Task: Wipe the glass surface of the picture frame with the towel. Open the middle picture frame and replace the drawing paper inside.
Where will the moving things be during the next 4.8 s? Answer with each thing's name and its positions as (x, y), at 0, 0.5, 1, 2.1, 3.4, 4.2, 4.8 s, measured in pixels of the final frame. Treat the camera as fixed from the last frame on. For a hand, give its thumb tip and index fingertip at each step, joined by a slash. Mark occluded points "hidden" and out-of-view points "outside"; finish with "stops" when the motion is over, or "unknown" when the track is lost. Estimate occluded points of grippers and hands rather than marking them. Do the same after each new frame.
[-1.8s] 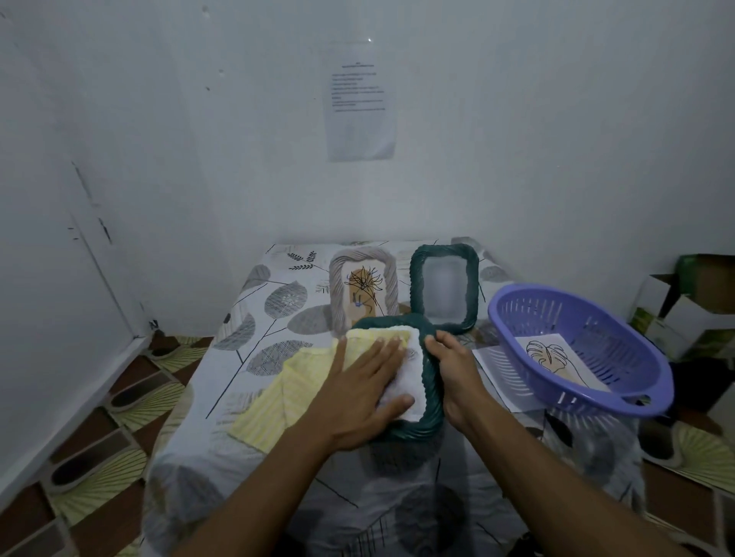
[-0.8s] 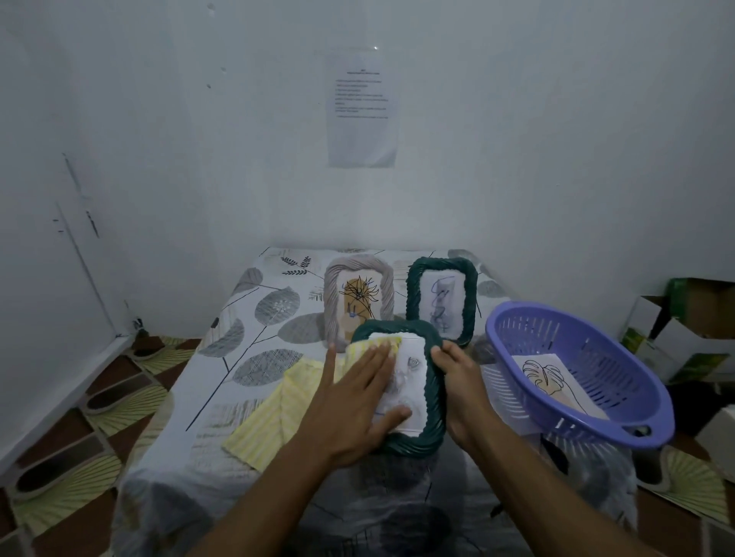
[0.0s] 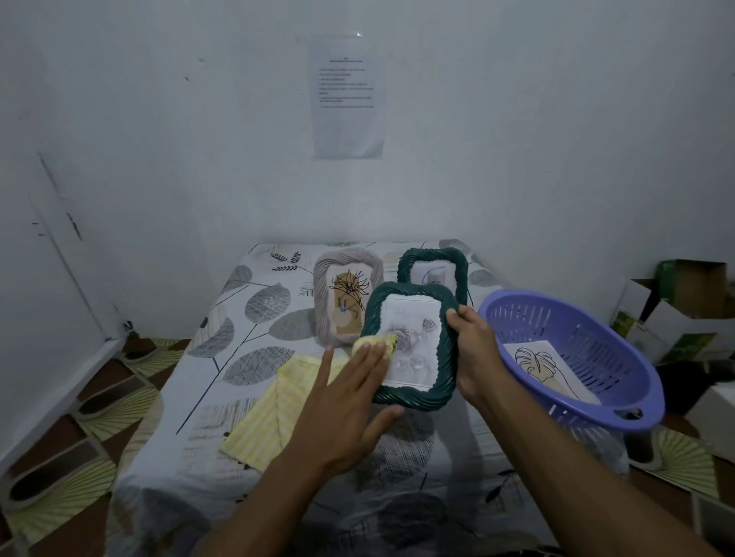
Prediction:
green picture frame with rose sketch: (409, 346) (412, 360) (428, 364) (299, 351) (260, 304) stops
yellow striped towel: (281, 408) (291, 399) (310, 405) (202, 414) stops
left hand: (401, 403)/(388, 350) (411, 382)/(395, 324) (374, 406)/(363, 363) (245, 311)/(275, 315) (226, 279)/(243, 276) (288, 365)/(287, 355) (335, 324)/(327, 299)
right hand: (444, 314)/(433, 311) (444, 322)/(431, 317) (460, 327)/(451, 325) (333, 314)/(321, 309) (309, 374)/(305, 371) (321, 367)/(317, 370) (397, 384)/(394, 372)

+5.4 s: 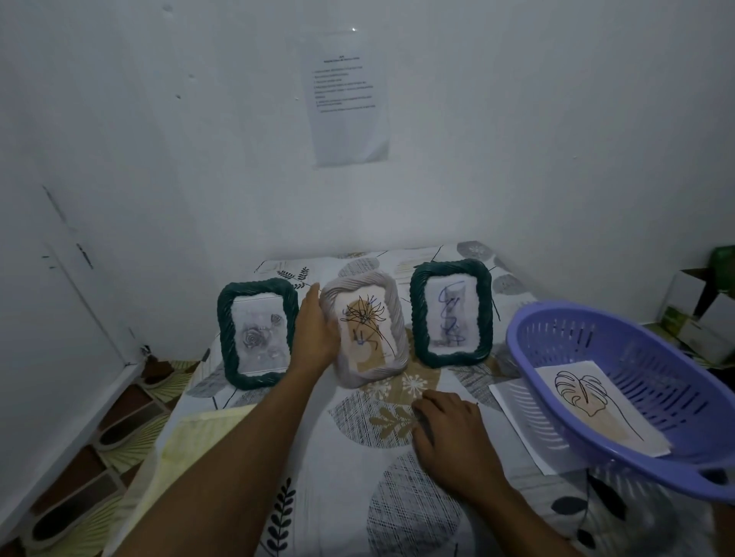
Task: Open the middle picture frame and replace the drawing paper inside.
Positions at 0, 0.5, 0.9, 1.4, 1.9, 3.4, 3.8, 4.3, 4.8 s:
grey picture frame: (364, 328) (341, 351) (344, 372) (363, 439) (373, 437) (393, 428) (387, 404) stops
brown cardboard frame backing: hidden hidden hidden (362, 426) (375, 430) (395, 425) (389, 401) stops
paper with flower drawing: (365, 328) (340, 353) (345, 357) hidden hidden hidden hidden hidden hidden
left hand: (334, 312)/(318, 283) (314, 346)/(307, 329) (335, 346)/(331, 350) (341, 404)/(299, 366) (360, 400)/(328, 363) (338, 409)/(350, 397) (336, 390)/(347, 372) (370, 447)/(339, 375) (361, 447)/(341, 381)
right hand: (418, 426)/(413, 410) (407, 409)/(401, 385) (345, 387)/(351, 372) (405, 398)/(399, 393) (410, 380)/(413, 355) (435, 361)/(432, 360) (428, 414)/(433, 373) (424, 450)/(439, 373) (436, 444)/(441, 377)

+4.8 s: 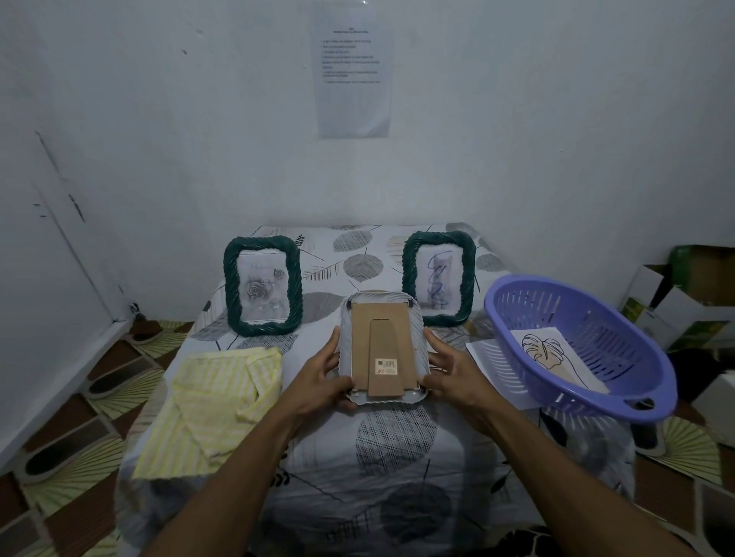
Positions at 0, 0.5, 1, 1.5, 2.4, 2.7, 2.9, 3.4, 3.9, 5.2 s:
grey picture frame: (382, 348) (408, 369) (415, 382) (415, 382) (422, 384) (423, 382) (424, 383) (424, 386) (408, 381) (412, 383)
brown cardboard frame backing: (382, 348) (408, 368) (414, 381) (413, 380) (422, 374) (423, 375) (424, 375) (395, 372) (333, 381) (319, 386)
paper with flower drawing: hidden hidden hidden hidden hidden hidden hidden (443, 388) (443, 388) (419, 378)
left hand: (353, 382)/(337, 328) (367, 372)/(373, 374) (390, 406)/(372, 393) (387, 401)/(371, 393) (443, 385)/(405, 358) (443, 378)/(417, 368) (410, 359)/(414, 355) (368, 365)/(365, 354) (305, 369)/(309, 361) (410, 379)/(377, 355)
right hand: (418, 383)/(425, 330) (453, 371)/(445, 344) (468, 383)/(464, 376) (469, 386)/(463, 377) (462, 375)/(447, 365) (463, 375)/(448, 364) (464, 374)/(446, 367) (457, 379)/(443, 365) (438, 379)/(429, 370) (448, 370)/(442, 356)

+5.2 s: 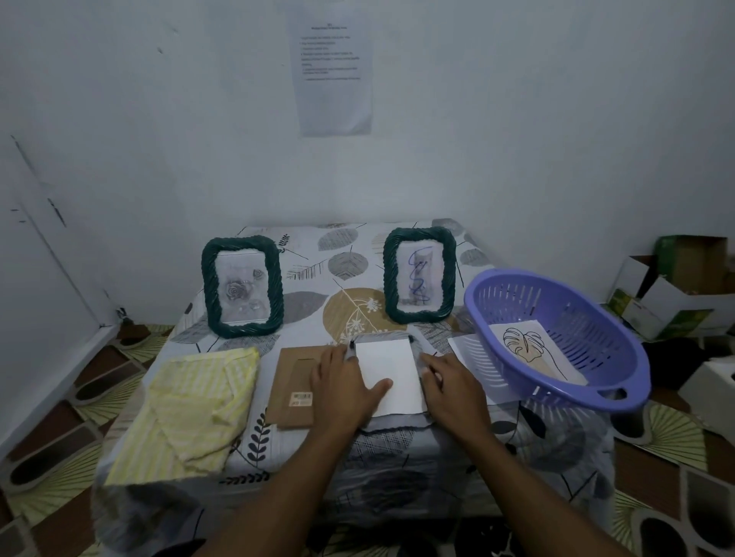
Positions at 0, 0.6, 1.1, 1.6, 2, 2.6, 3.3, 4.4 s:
paper with flower drawing: (388, 376) (395, 375) (426, 348) (490, 353) (500, 368) (487, 377) stops
paper with monstera leaf drawing: (533, 351) (533, 351) (533, 351) (534, 353) (535, 354) (536, 355) (517, 348) (487, 302)
left hand: (390, 376)/(358, 353) (374, 365)/(358, 342) (394, 338)/(393, 335) (459, 349)/(458, 346) (470, 353)/(470, 358) (485, 313)/(474, 294) (484, 319)/(466, 298) (445, 298)/(442, 290)
right hand: (427, 366)/(422, 352) (428, 368)/(422, 355) (478, 327)/(484, 303) (497, 313)/(498, 315) (489, 318)/(491, 319) (517, 322)/(516, 320) (501, 351)/(520, 353) (496, 290)/(502, 270)

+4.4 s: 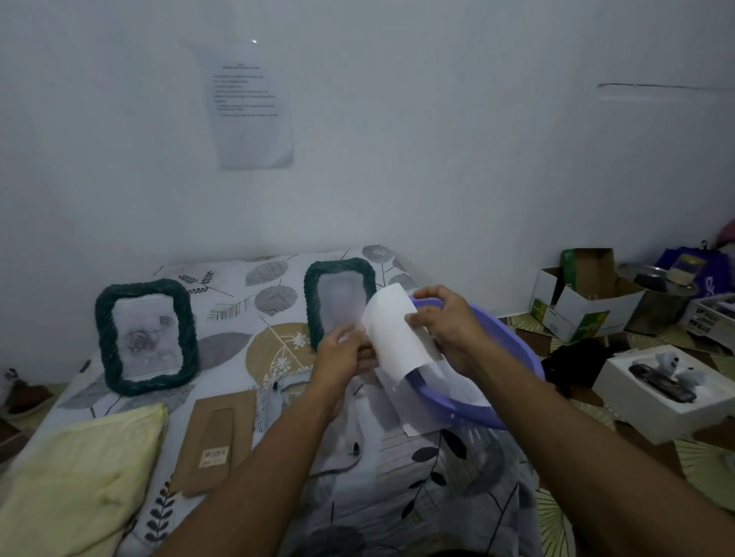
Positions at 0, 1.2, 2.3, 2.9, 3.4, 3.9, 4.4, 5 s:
brown cardboard frame backing: (215, 441) (215, 441) (215, 441) (226, 436) (283, 392) (312, 410) stops
paper with monstera leaf drawing: (396, 333) (295, 421) (299, 420) (300, 419) (313, 428) hidden hidden hidden
left hand: (361, 330)/(359, 322) (284, 414)/(280, 399) (279, 420)/(279, 397) (231, 430)/(201, 423) (287, 380)/(262, 377) (282, 402)/(281, 385) (281, 407)/(278, 391) (282, 405)/(279, 391)
right hand: (407, 319)/(411, 299) (327, 408)/(330, 398) (327, 410)/(332, 395) (328, 403)/(334, 389) (315, 371)/(319, 355) (334, 387)/(333, 361) (327, 394)/(328, 367) (326, 392)/(329, 366)

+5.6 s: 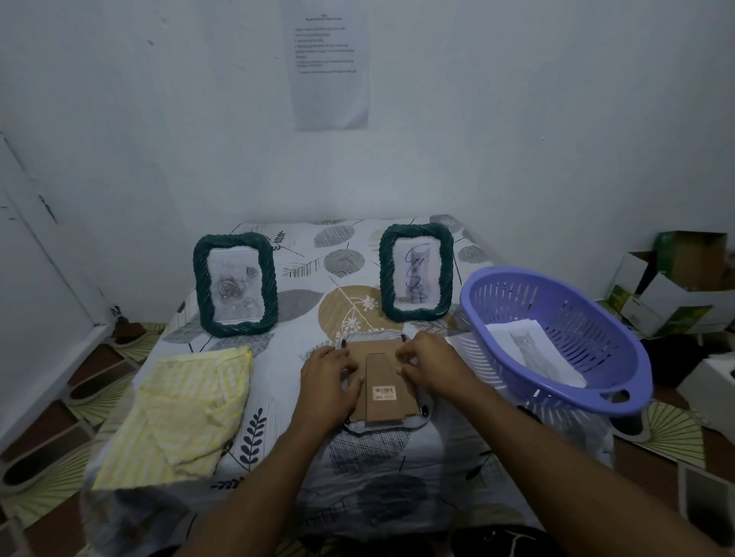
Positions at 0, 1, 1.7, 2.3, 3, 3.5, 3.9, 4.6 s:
grey picture frame: (384, 382) (382, 381) (378, 372) (375, 372) (376, 372) (376, 372) (376, 372) (365, 371)
brown cardboard frame backing: (382, 380) (381, 379) (376, 369) (373, 374) (375, 374) (374, 374) (374, 373) (363, 372)
left hand: (360, 372)/(357, 363) (362, 373)/(355, 363) (354, 359)/(350, 346) (350, 406)/(338, 402) (346, 403)/(357, 388) (346, 404)/(356, 389) (348, 405)/(358, 389) (350, 413)/(330, 399)
right hand: (396, 368)/(399, 364) (400, 363)/(398, 353) (406, 354)/(395, 343) (412, 403)/(413, 401) (410, 408)/(408, 396) (411, 406)/(407, 395) (409, 407)/(408, 400) (392, 402)/(396, 380)

